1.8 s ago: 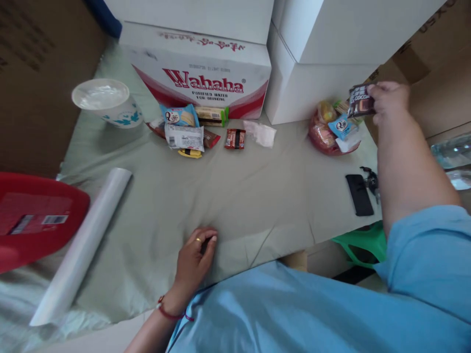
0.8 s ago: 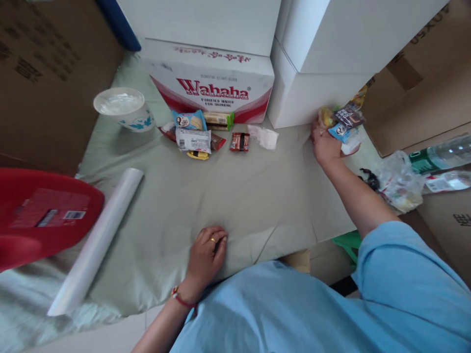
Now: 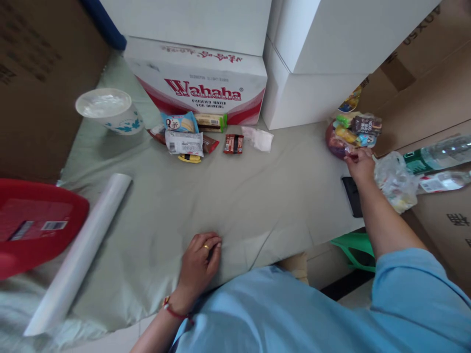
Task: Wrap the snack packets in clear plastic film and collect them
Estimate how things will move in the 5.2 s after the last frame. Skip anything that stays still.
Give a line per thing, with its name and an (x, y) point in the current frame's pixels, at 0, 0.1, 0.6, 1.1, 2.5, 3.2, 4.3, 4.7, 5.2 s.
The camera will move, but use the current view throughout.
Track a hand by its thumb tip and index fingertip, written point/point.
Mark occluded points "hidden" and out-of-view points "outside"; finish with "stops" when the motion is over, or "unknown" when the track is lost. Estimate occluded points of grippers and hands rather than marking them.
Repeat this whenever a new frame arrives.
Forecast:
red bowl of snacks: (349, 138) (347, 138) (338, 135) stops
white paper cup with blue print: (111, 112) (111, 112) (111, 112) (111, 112) (111, 112) (111, 112) (111, 112) (105, 111) (246, 117)
clear plastic film sheet: hidden hidden hidden (265, 141) (238, 208) (234, 202) (227, 188) (230, 200) (238, 188)
white snack packet with barcode: (184, 143) (184, 143) (184, 143) (206, 142) (202, 144) stops
bunch of folded plastic film pieces: (105, 103) (105, 103) (105, 103) (105, 103) (105, 103) (105, 103) (105, 103) (105, 103) (191, 112)
left hand: (217, 244)/(222, 243) (218, 244)/(223, 243) (176, 180)/(167, 173) (201, 140)/(182, 131) (233, 206)/(235, 207) (220, 197)/(219, 199) (219, 202)/(211, 210) (224, 206)/(219, 211) (223, 206)/(219, 209)
right hand: (346, 160)/(347, 155) (344, 158)/(345, 156) (331, 161)/(332, 152) (275, 154)/(273, 150) (235, 210)/(240, 207) (253, 195)/(257, 188) (229, 169)/(228, 173) (120, 117)/(112, 122) (246, 125)/(247, 127)

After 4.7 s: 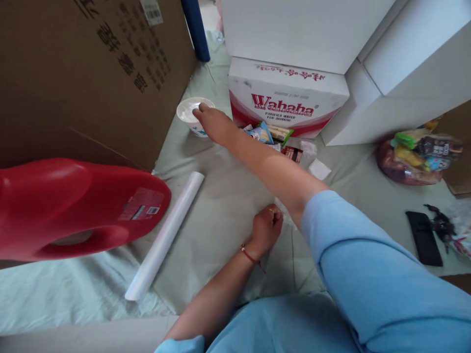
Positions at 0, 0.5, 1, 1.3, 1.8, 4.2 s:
white paper cup with blue print: (194, 116) (322, 135) (363, 128) (380, 138) (391, 146) hidden
clear plastic film sheet: (287, 213) (295, 202) (295, 199) (294, 205) (296, 202) (292, 204)
bunch of folded plastic film pieces: (190, 111) (263, 124) (329, 136) (320, 147) stops
right hand: (207, 122)/(201, 127) (324, 144)/(323, 145) (357, 141)/(366, 140) (367, 147)/(380, 148) (369, 159)/(377, 157) outside

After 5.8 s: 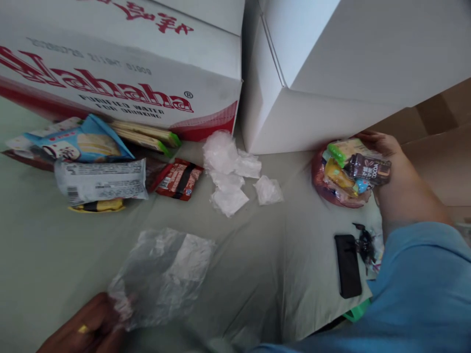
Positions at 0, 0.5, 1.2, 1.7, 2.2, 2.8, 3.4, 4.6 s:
clear plastic film sheet: hidden (164, 278) (103, 318) (113, 343) outside (126, 308) (142, 328) (159, 333)
small red and black snack packet: (179, 180) (179, 180) (179, 180) (179, 180) (179, 180) (179, 180) (179, 180) (188, 194)

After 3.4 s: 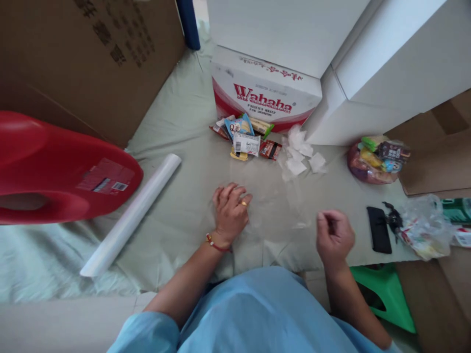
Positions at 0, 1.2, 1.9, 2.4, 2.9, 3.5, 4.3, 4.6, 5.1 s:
clear plastic film sheet: (269, 201) (266, 216) (266, 216) (266, 216) (266, 216) (266, 216) (264, 201) (261, 202) (264, 204)
white snack packet with barcode: (247, 144) (247, 144) (247, 144) (247, 144) (280, 170) (267, 212) stops
small red and black snack packet: (270, 150) (271, 158) (280, 161) hidden hidden (301, 169) stops
left hand: (241, 199)/(249, 196) (250, 229)/(250, 207) (249, 231)/(249, 208) (249, 233)/(248, 207) (251, 237)/(247, 208) (236, 250)/(247, 231) (231, 206)/(229, 204) (213, 207)/(216, 197) (264, 222)/(273, 214)
right hand: (313, 215)/(313, 212) (275, 162)/(270, 155) (279, 169)/(276, 160) (277, 160)/(265, 154) (278, 183)/(275, 158) (300, 241)/(296, 221) (294, 192)/(290, 193) (275, 181)/(269, 173) (266, 188)/(261, 189)

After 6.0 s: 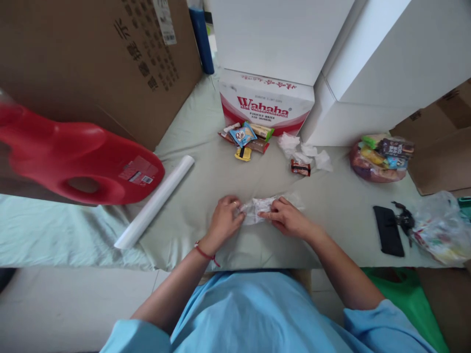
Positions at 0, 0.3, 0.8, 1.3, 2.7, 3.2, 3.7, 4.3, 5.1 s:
clear plastic film sheet: (268, 208) (273, 206) (273, 203) (257, 202) (338, 160) (337, 156) (336, 152) stops
clear plastic film sheet: hidden hidden hidden hidden hidden (305, 147) (299, 150) (292, 155) (276, 196)
white snack packet with barcode: (260, 210) (266, 208) (265, 204) (256, 202) (338, 161) (337, 156) (336, 152) stops
left hand: (246, 212)/(242, 209) (262, 206)/(264, 206) (269, 215)/(273, 205) (263, 219)/(269, 215) (258, 211)/(258, 208) (248, 219)/(253, 218) (249, 219)/(254, 219) (249, 219)/(255, 219) (265, 219)/(264, 223)
right hand: (270, 219)/(258, 218) (269, 225)/(261, 222) (290, 201)/(293, 199) (261, 194)/(259, 196) (345, 167)/(349, 170) unknown

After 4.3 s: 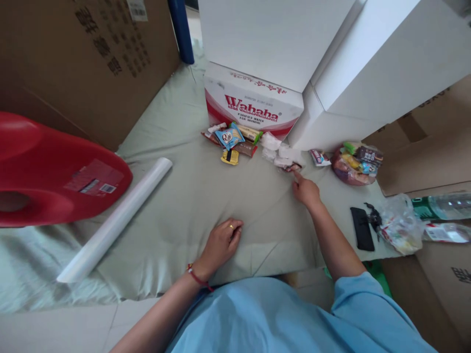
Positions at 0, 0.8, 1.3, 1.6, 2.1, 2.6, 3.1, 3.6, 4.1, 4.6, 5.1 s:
clear plastic film sheet: (285, 163) (275, 209) (269, 225) (277, 223) (269, 237) (262, 225) (266, 221) (277, 218) (262, 225) (271, 216) (258, 215)
left hand: (240, 229)/(245, 228) (258, 229)/(256, 233) (260, 227)/(253, 232) (259, 231)/(251, 238) (258, 236)/(249, 245) (265, 247)/(254, 252) (245, 221)/(241, 227) (255, 223)/(250, 225) (248, 228)/(247, 230) (230, 217)/(225, 219) (224, 207)/(219, 209)
right hand: (292, 184)/(291, 179) (281, 214)/(283, 218) (280, 227)/(280, 232) (293, 219)/(293, 222) (274, 227)/(270, 222) (265, 231)/(264, 232) (282, 231)/(280, 233) (327, 250)/(323, 260) (270, 220)/(269, 223) (298, 222)/(296, 228) (309, 214)/(301, 214)

